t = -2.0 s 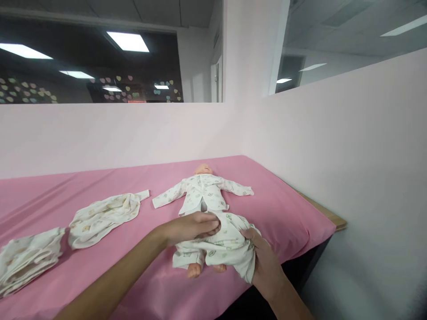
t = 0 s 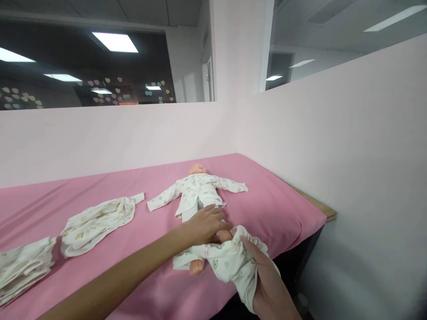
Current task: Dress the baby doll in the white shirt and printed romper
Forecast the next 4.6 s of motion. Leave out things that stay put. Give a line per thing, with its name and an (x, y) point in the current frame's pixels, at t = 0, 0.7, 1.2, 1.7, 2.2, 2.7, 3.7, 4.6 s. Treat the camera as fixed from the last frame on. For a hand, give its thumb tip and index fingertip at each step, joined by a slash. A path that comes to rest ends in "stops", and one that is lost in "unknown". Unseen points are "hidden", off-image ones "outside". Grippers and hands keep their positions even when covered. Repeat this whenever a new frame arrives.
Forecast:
white printed baby pants: (225, 257) (195, 241) (214, 243) (214, 231) (209, 240) (204, 244) (207, 233) (206, 234)
white long-sleeved baby shirt: (199, 188) (199, 188) (199, 188) (199, 188) (199, 188) (199, 188) (196, 183) (194, 181)
left hand: (221, 237)/(229, 230) (225, 263)/(233, 249) (215, 239)/(217, 245) (208, 227)/(212, 225) (207, 242)/(208, 223) (185, 218)/(182, 217) (183, 204)/(187, 195) (179, 201)/(181, 202)
right hand: (240, 234)/(238, 231) (230, 225)/(224, 233) (221, 231)/(224, 237) unknown

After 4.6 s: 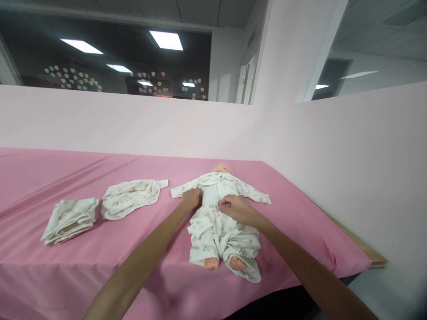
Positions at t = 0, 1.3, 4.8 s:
white printed baby pants: (222, 236) (221, 226) (218, 230)
left hand: (199, 196)/(200, 198) (207, 187)/(206, 192) unknown
right hand: (220, 206)/(221, 210) (241, 201)/(238, 201) (236, 182)/(234, 186)

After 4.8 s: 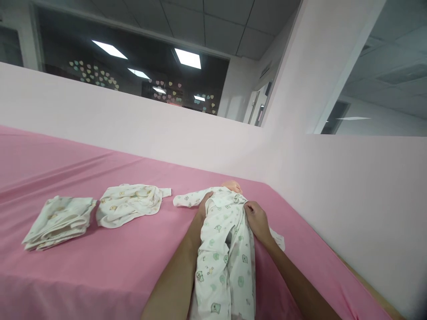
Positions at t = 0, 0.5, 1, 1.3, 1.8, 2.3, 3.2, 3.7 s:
white printed baby pants: (224, 258) (223, 265) (224, 263) (224, 265) (223, 259) (223, 272) stops
white long-sleeved baby shirt: (223, 195) (223, 195) (223, 195) (223, 195) (223, 195) (232, 202) (232, 211) (231, 211)
right hand: (247, 204)/(244, 208) (210, 209)/(212, 214) unknown

